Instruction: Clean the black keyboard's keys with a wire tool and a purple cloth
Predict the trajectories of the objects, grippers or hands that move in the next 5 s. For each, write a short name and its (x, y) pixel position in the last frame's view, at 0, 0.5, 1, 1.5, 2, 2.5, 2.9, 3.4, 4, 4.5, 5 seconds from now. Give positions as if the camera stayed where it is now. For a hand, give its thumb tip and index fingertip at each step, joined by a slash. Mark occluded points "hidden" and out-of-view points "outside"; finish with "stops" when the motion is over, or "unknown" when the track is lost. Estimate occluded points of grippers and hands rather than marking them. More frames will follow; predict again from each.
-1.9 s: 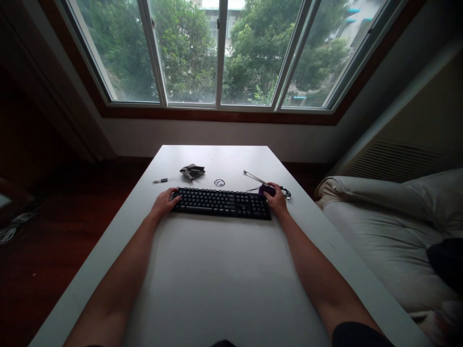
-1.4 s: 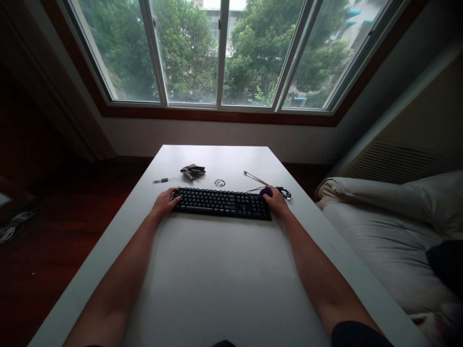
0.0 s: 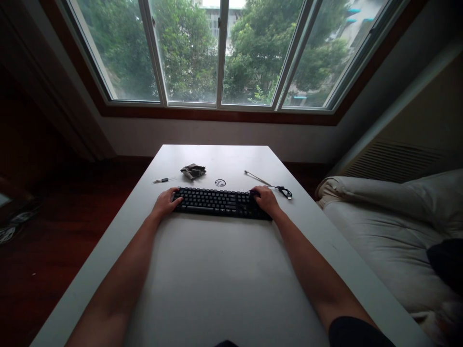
purple cleaning cloth: (255, 194) (260, 195) (266, 194) (260, 194) (255, 197) (253, 200) (252, 197) (252, 196) (249, 201) (252, 202) (243, 205)
left hand: (181, 198)/(179, 191) (181, 198)/(179, 190) (181, 198)/(179, 191) (181, 198)/(180, 191) (181, 198)/(180, 191) (182, 199)/(180, 191) (184, 202)/(181, 191) (186, 211)/(185, 190) stops
right hand: (256, 195)/(252, 193) (260, 195)/(257, 193) (265, 194)/(263, 193) (261, 196)/(256, 192) (257, 199)/(249, 197) (254, 201)/(249, 199) (254, 197)/(249, 196) (250, 200)/(248, 197) (252, 206)/(248, 204) (256, 206)/(250, 204) (247, 211)/(242, 210)

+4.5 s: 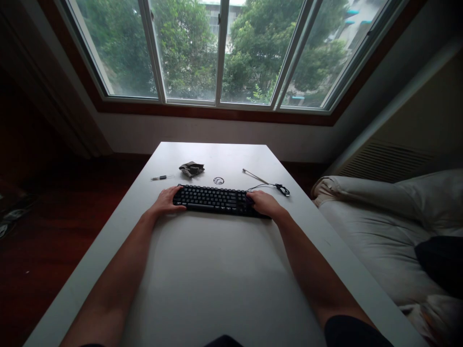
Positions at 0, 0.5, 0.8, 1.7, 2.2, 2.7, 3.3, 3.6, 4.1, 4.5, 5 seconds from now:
purple cleaning cloth: (250, 200) (241, 202) (241, 201) (249, 202) (232, 198) (228, 204) (220, 214) (234, 197) (218, 216) (238, 193) (217, 209)
right hand: (254, 204)/(248, 201) (245, 208)/(240, 207) (242, 206)/(240, 203) (249, 206)/(248, 203) (234, 202)/(232, 199) (229, 206)/(226, 203) (223, 217)/(219, 214) (237, 201)/(234, 199) (221, 218)/(218, 216) (239, 195)/(236, 193) (221, 212)/(215, 210)

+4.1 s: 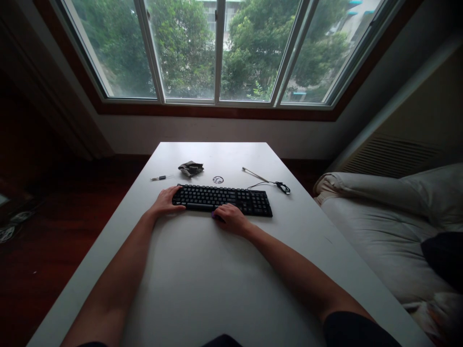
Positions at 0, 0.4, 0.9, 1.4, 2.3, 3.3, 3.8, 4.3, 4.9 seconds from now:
purple cleaning cloth: (216, 216) (236, 191) (215, 208) (227, 195) (213, 207) (230, 192) (220, 216) (234, 201) (228, 207)
right hand: (219, 218)/(216, 216) (237, 194)/(234, 192) (220, 211)/(213, 209) (230, 198)/(224, 196) (219, 209)/(209, 207) (233, 196)/(226, 192) (222, 217)/(219, 216) (234, 202)/(234, 200) (229, 211)/(229, 209)

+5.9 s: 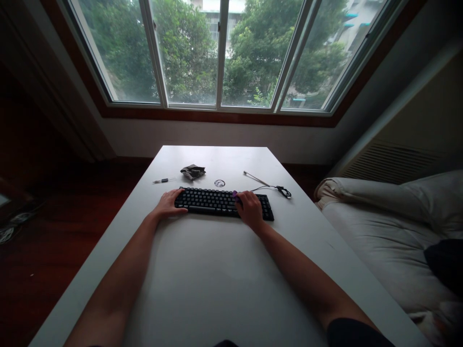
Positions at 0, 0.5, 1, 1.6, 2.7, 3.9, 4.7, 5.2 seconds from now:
purple cleaning cloth: (237, 197) (223, 206) (220, 213) (224, 204) (215, 201) (198, 208) (199, 202) (210, 192)
right hand: (238, 201)/(236, 199) (228, 210)/(221, 208) (226, 216)/(216, 210) (230, 208)/(223, 212) (215, 215)/(211, 204) (199, 220)/(193, 211) (199, 210)/(195, 202) (210, 195)/(205, 192)

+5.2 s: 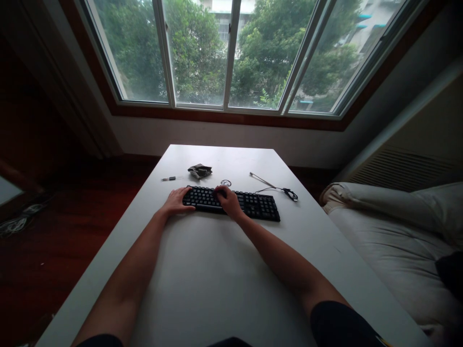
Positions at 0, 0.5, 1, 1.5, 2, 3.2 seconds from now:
purple cleaning cloth: (219, 192) (209, 195) (200, 204) (208, 193) (195, 201) (196, 186)
right hand: (219, 195)/(214, 191) (215, 198)/(206, 194) (205, 204)/(196, 195) (212, 195)/(206, 193) (201, 201)/(192, 198) (200, 189)/(194, 185)

